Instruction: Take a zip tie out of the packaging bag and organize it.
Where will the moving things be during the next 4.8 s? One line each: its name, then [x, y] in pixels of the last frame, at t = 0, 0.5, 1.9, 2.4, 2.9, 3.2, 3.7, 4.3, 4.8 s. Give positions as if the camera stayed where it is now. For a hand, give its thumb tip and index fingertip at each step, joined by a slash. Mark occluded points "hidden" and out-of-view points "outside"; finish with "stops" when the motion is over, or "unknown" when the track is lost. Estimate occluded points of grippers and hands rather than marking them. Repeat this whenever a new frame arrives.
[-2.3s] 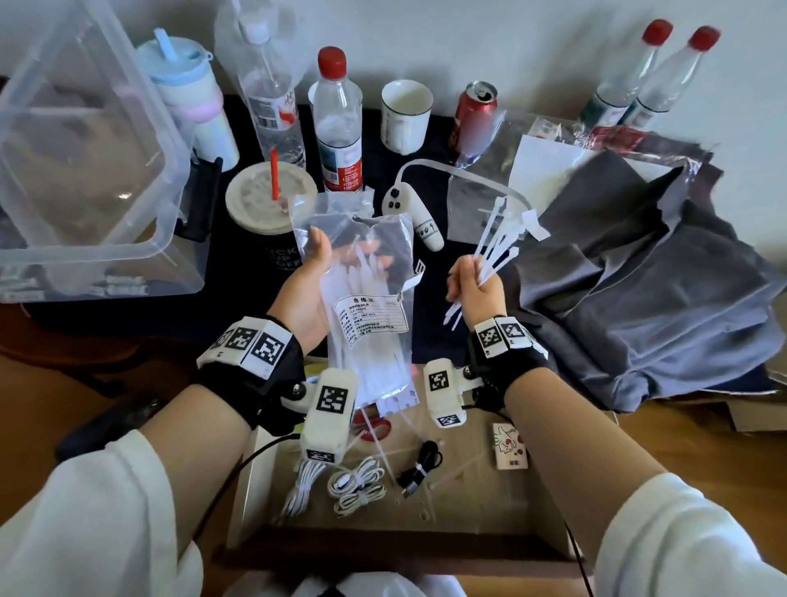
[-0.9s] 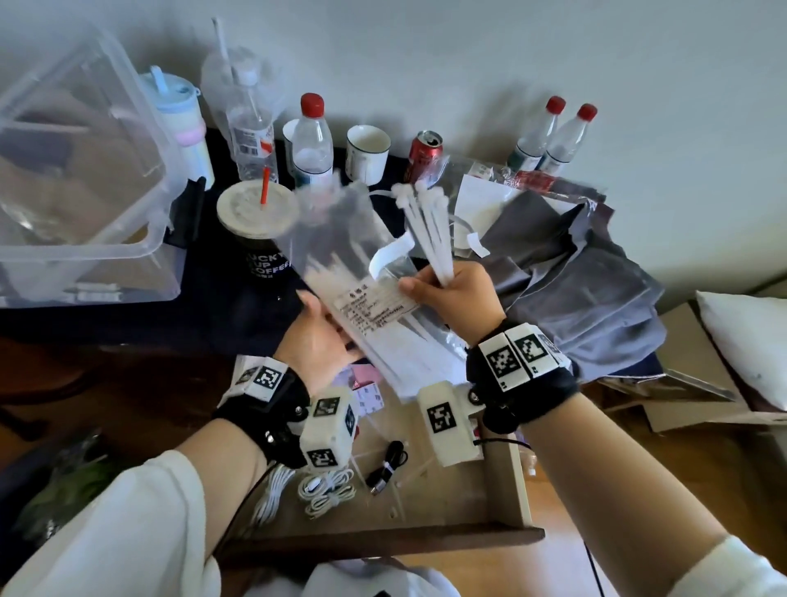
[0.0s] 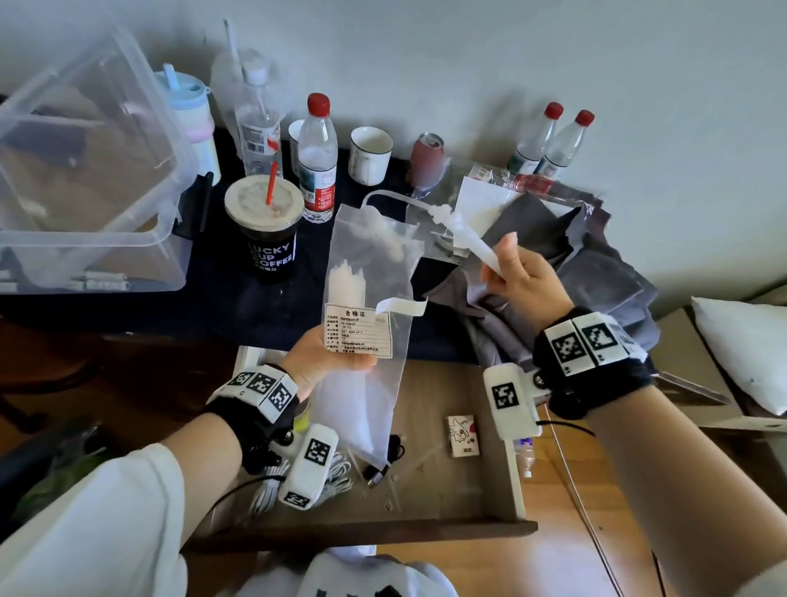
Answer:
clear plastic zip tie bag with label: [363, 330] [364, 344] [387, 335] [391, 310] [390, 310] [375, 287] [328, 322] [293, 331] [290, 340]
bunch of white zip ties: [482, 252] [459, 258] [479, 240] [419, 263] [412, 307] hidden hidden hidden hidden
left hand: [380, 367]/[377, 336] [372, 390]/[371, 351] [388, 374]/[386, 342] [387, 354]/[383, 323] [395, 345]/[381, 317] [385, 323]/[380, 305] [336, 347]/[325, 335] [304, 357]/[294, 347] [302, 365]/[289, 355]
right hand: [499, 228]/[486, 282] [467, 241]/[504, 276] [402, 295]/[452, 289] [445, 223]/[472, 157] [443, 239]/[431, 215] [477, 279]/[465, 267] [419, 436]/[420, 430] [403, 497]/[409, 486] [409, 481]/[415, 476]

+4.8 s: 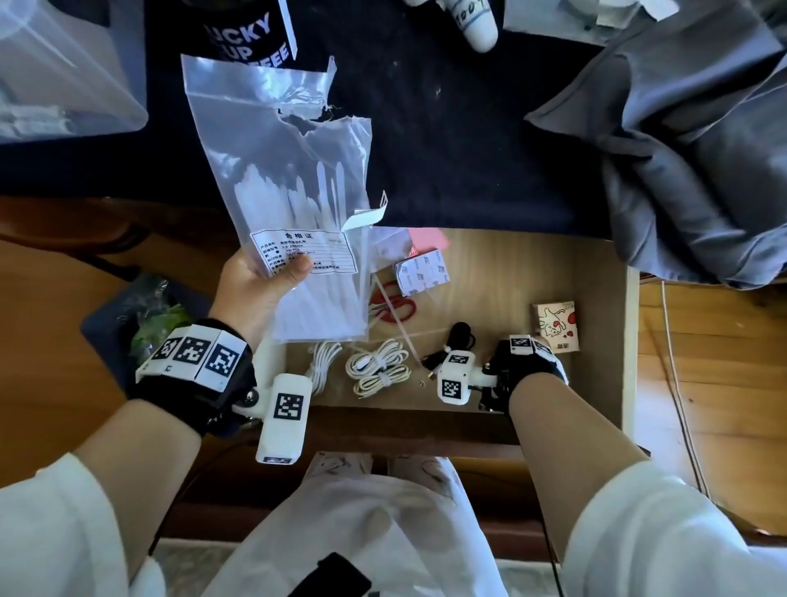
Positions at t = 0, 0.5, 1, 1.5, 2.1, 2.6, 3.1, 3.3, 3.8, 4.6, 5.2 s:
clear plastic zip tie bag with label: [296, 209] [265, 216] [207, 182] [219, 135] [129, 158] [76, 176] [78, 184] [86, 188] [82, 210] [205, 211] [229, 163]
small bunch of white zip ties: hidden hidden hidden [441, 261] [341, 252] [367, 273] [373, 317] [382, 312] [412, 294] [512, 234] [513, 262]
left hand: [314, 255]/[305, 231] [282, 263]/[279, 241] [219, 235]/[235, 206] [230, 193]/[254, 164] [143, 205]/[175, 181] [89, 217]/[126, 199] [95, 222]/[136, 207] [100, 230]/[139, 212] [97, 251]/[135, 227] [200, 263]/[271, 233] [238, 191]/[287, 201]
right hand: [478, 374]/[486, 368] [472, 367]/[480, 370] [492, 309]/[493, 303] [424, 266]/[413, 254] [355, 223]/[346, 253] [374, 248]/[353, 284] [381, 238]/[370, 254] [388, 253]/[374, 257] [355, 251]/[359, 258] [496, 185]/[492, 208] [536, 187]/[481, 233]

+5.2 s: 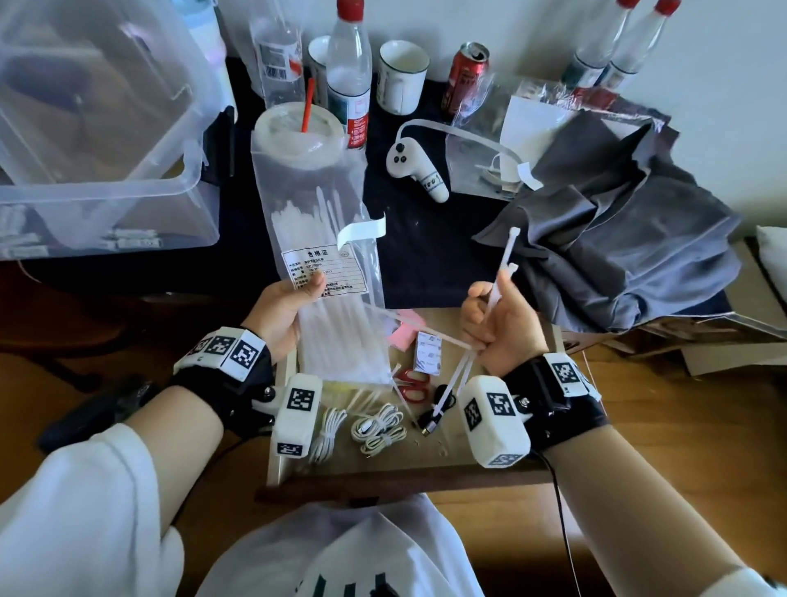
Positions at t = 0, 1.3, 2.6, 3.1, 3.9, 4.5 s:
clear plastic zip tie bag with label: [320, 261] [374, 295] [367, 280] [386, 283] [270, 318] [263, 321]
small bunch of white zip ties: [488, 310] [465, 212] [408, 240] [416, 262] hidden hidden
yellow tape roll: [337, 361] [337, 361] [337, 361] [337, 361] [347, 346] [432, 331]
left hand: [334, 274]/[344, 284] [364, 316]/[370, 300] [362, 311]/[367, 293] [388, 319]/[383, 298] [302, 346]/[291, 356] [294, 346]/[288, 339]
right hand: [494, 270]/[469, 295] [433, 224]/[449, 226] [382, 214]/[375, 142] [436, 222]/[423, 191] [354, 378]/[352, 357] [442, 347]/[441, 349]

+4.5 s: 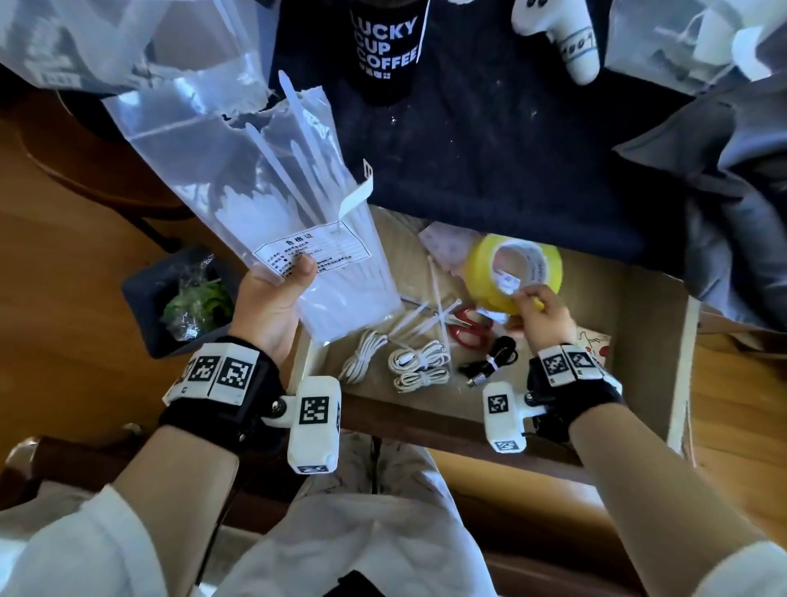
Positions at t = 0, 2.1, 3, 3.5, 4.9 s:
clear plastic zip tie bag with label: [289, 212] [286, 248] [280, 249] [281, 251] [304, 255]
yellow tape roll: [514, 272] [581, 273] stops
left hand: [321, 255]/[323, 244] [305, 284]/[322, 268] [301, 288]/[319, 282] [292, 293]/[311, 295] [314, 273]/[319, 262]
right hand: [520, 293]/[518, 296] [453, 316]/[463, 283] [392, 280]/[384, 237] [405, 296]/[401, 257] [436, 302]/[444, 260]

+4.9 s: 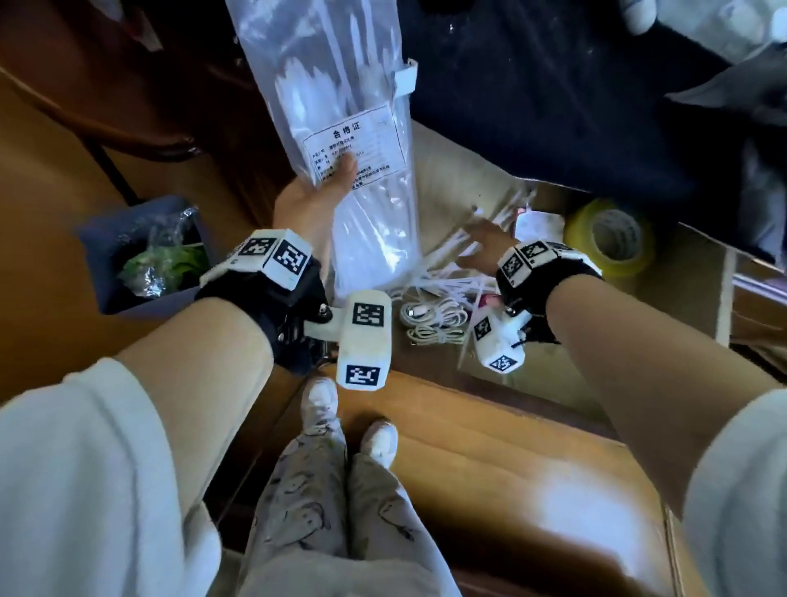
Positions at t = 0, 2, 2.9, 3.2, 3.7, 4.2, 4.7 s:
clear plastic zip tie bag with label: [348, 129] [290, 83] [301, 97] [307, 100] [348, 92] [360, 103] [361, 92]
large bunch of white zip ties: [449, 271] [422, 235] [450, 252] [450, 253] [473, 254] [457, 268] [463, 257]
lavender sticky note pad: [539, 227] [539, 227] [539, 227] [505, 221] [480, 224] [461, 234] [473, 247]
left hand: [366, 134]/[354, 160] [307, 66]/[306, 126] [304, 87]/[329, 129] [317, 87]/[333, 125] [367, 77]/[367, 126] [369, 114]/[382, 137] [389, 92]/[380, 130]
right hand: [456, 256]/[467, 216] [419, 194]/[440, 175] [455, 272]/[452, 228] [444, 267]/[462, 230] [487, 271]/[477, 247] [431, 295]/[420, 245] [469, 264]/[455, 244]

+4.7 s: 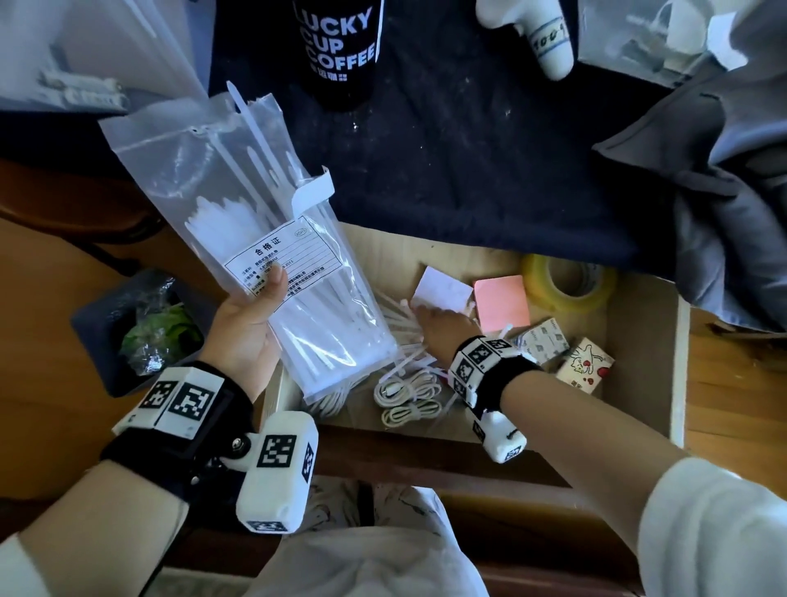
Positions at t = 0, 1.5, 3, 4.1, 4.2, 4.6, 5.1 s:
clear plastic zip tie bag with label: [268, 244] [220, 219] [423, 283] hidden hidden hidden hidden
large bunch of white zip ties: [416, 338] [403, 356] [687, 248] outside outside outside [743, 92]
left hand: [289, 258]/[303, 253] [244, 261]/[273, 241] [386, 272]/[364, 293] [556, 236]/[588, 206] [565, 264]/[581, 221] [526, 274]/[575, 216] unknown
right hand: [429, 326]/[415, 302] [405, 365]/[395, 330] [651, 236]/[638, 275] outside outside outside/[708, 82] [632, 131]/[591, 230]

